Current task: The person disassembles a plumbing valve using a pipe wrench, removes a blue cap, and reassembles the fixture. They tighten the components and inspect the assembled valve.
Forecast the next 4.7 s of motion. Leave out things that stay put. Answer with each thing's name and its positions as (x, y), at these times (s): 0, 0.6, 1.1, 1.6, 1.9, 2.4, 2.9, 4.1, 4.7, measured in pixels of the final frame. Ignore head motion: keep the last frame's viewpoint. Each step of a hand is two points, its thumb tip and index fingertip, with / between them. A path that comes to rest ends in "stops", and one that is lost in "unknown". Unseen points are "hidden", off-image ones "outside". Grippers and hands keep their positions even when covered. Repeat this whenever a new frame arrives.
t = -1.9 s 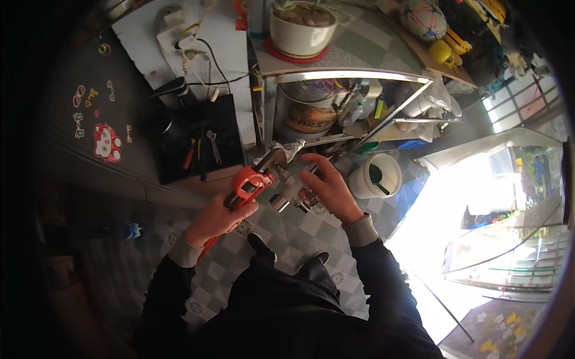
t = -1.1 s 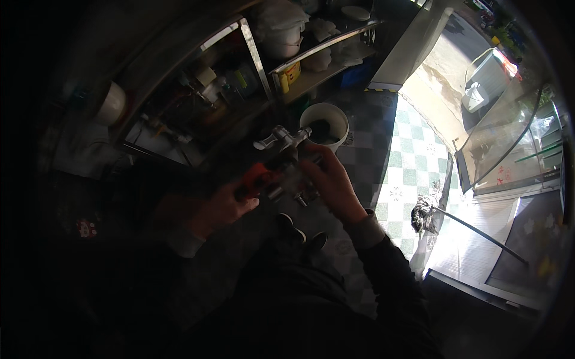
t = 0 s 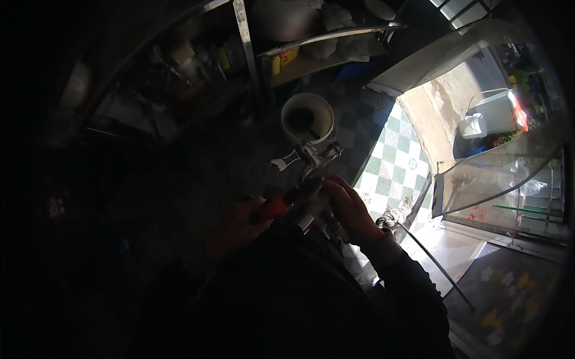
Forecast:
red pipe wrench: (271, 208) (263, 192) (265, 182) (258, 166) (259, 165) (258, 175) (253, 166) (227, 143) (223, 110)
chrome faucet and valve assembly: (312, 184) (313, 165) (319, 157) (315, 148) (310, 149) (311, 157) (313, 150) (303, 145) (281, 170)
left hand: (271, 220)/(267, 201) (272, 200)/(272, 180) (275, 192)/(270, 173) (272, 179)/(271, 165) (268, 176)/(264, 168) (270, 182)/(267, 168) (268, 175)/(265, 158) (254, 156)/(248, 137) (252, 110)/(257, 103)
right hand: (327, 187)/(317, 178) (324, 183)/(319, 159) (330, 192)/(317, 176) (333, 170)/(314, 162) (320, 174)/(314, 164) (327, 180)/(309, 171) (330, 157)/(323, 143) (332, 159)/(329, 143) (310, 172)/(297, 160)

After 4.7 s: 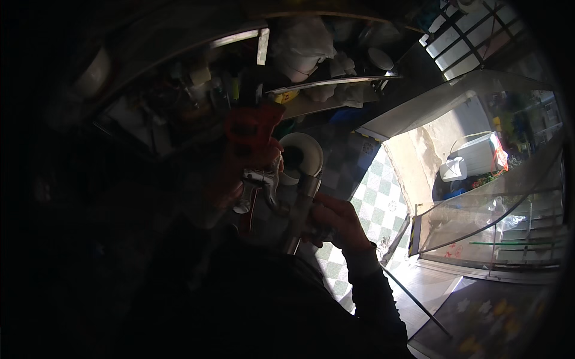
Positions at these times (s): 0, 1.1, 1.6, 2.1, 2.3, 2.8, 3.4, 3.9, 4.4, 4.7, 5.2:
red pipe wrench: (250, 148) (248, 168) (242, 168) (231, 199) (235, 199) (239, 180) (245, 179) (251, 192) (248, 200) (253, 211) (265, 210)
chrome faucet and valve assembly: (292, 208) (272, 213) (272, 223) (298, 186) (300, 187) (291, 196) (301, 200) (308, 214) (307, 217) (310, 224) (316, 217)
left hand: (278, 154)/(279, 147) (269, 162)/(271, 159) (259, 165)/(258, 172) (220, 209)/(240, 179) (226, 204)/(248, 177) (228, 183)/(250, 167) (242, 185)/(259, 167) (245, 199)/(260, 179) (241, 213)/(260, 185) (248, 223)/(264, 196) (261, 216)/(274, 200)
right hand: (314, 211)/(303, 200) (280, 203)/(251, 195) (293, 215)/(284, 204) (316, 182)/(320, 168) (315, 184)/(319, 167) (302, 188)/(305, 170) (317, 195)/(319, 176) (316, 205)/(326, 185) (316, 214)/(322, 195) (320, 216)/(322, 205) (328, 213)/(335, 198)

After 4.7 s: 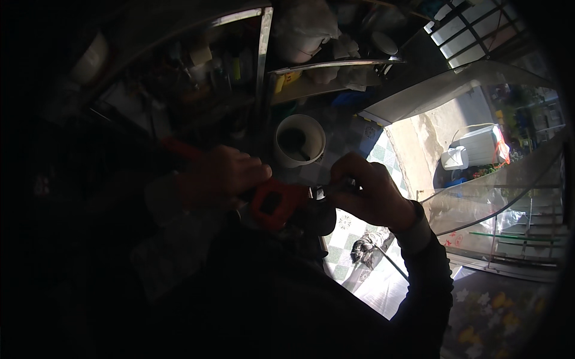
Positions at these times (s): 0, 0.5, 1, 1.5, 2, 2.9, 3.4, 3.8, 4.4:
red pipe wrench: (255, 190) (268, 189) (323, 194) (373, 183) (353, 194) (336, 205) (335, 208) stops
chrome faucet and valve assembly: (316, 202) (321, 196) (372, 205) (404, 191) (374, 196) (341, 203) stops
left hand: (250, 203)/(268, 174) (263, 196)/(277, 178) (310, 202)/(330, 185) (370, 192)/(383, 181) (353, 196)/(357, 192) (334, 206)/(334, 205) (332, 211)/(334, 208) stops
right hand: (326, 194)/(329, 181) (334, 192)/(342, 176) (377, 201)/(389, 190) (408, 189)/(413, 180) (380, 201)/(378, 196) (351, 209)/(349, 205) (347, 208)/(346, 209) stops

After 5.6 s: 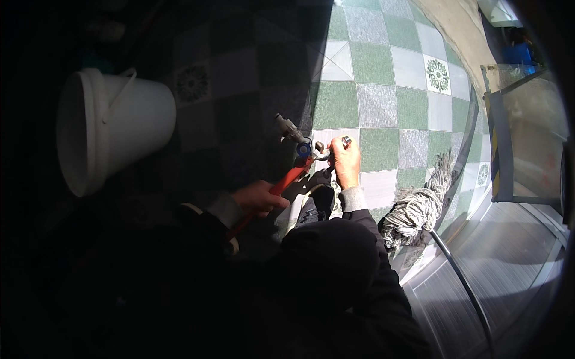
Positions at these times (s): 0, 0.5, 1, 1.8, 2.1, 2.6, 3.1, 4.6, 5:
red pipe wrench: (279, 187) (282, 182) (283, 180) (274, 179) (274, 181) (279, 183) (281, 183) (272, 173) (273, 177)
left hand: (286, 203)/(281, 205) (283, 192)/(280, 190) (284, 192)/(279, 195) (272, 185)/(271, 185) (272, 187)/(268, 184) (277, 192)/(275, 189) (280, 194)/(276, 194) (273, 179)/(263, 181) (274, 181)/(268, 183)
right hand: (335, 138)/(334, 143) (329, 139)/(327, 147) (329, 137)/(330, 144) (341, 135)/(326, 154) (334, 161)/(327, 164) (324, 164)/(323, 160) (327, 168)/(328, 157) (322, 170)/(327, 166) (319, 172)/(329, 168)

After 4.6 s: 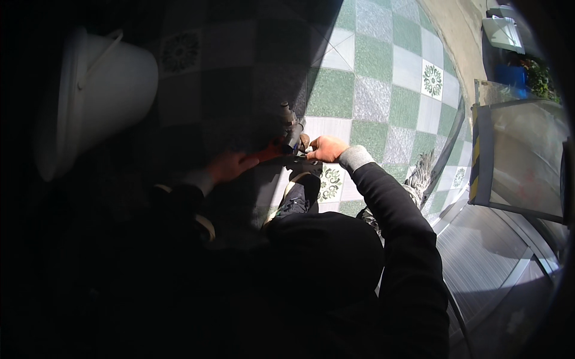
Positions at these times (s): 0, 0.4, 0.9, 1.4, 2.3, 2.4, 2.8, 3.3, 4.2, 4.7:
red pipe wrench: (259, 157) (258, 161) (249, 164) stops
chrome faucet and valve assembly: (296, 138) (295, 139) (277, 137) (268, 134) (276, 134) stops
left hand: (257, 163)/(245, 164) (258, 165)/(250, 167) (253, 166)/(243, 166) (244, 119)/(257, 107) (262, 121)/(267, 114) (262, 122)/(267, 114) (262, 121)/(269, 113) (266, 122)/(275, 115) (262, 129)/(263, 126) (263, 122)/(267, 118)
right hand: (308, 158)/(313, 154) (305, 159)/(315, 156) (295, 148)/(304, 144) (285, 144)/(288, 141) (294, 152)/(303, 151) (294, 154)/(302, 152) (290, 151)/(302, 154) (292, 150)/(302, 149) (298, 135)/(302, 138) (306, 131)/(296, 137)

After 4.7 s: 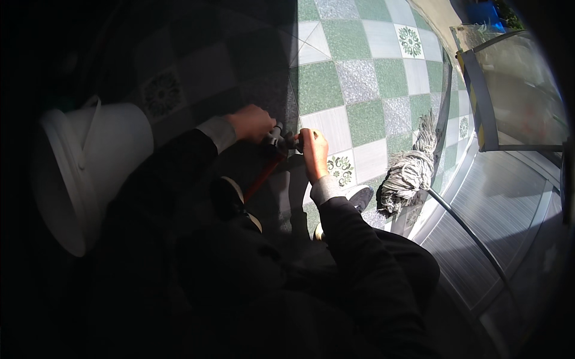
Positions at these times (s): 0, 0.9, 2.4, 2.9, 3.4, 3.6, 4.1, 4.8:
left hand: (262, 134)/(265, 129) (267, 140)/(265, 133) (264, 132)/(271, 112) (256, 130)/(266, 111) (263, 131)/(265, 123) (274, 121)/(265, 123) (270, 112)/(266, 118) (258, 139)/(270, 132)

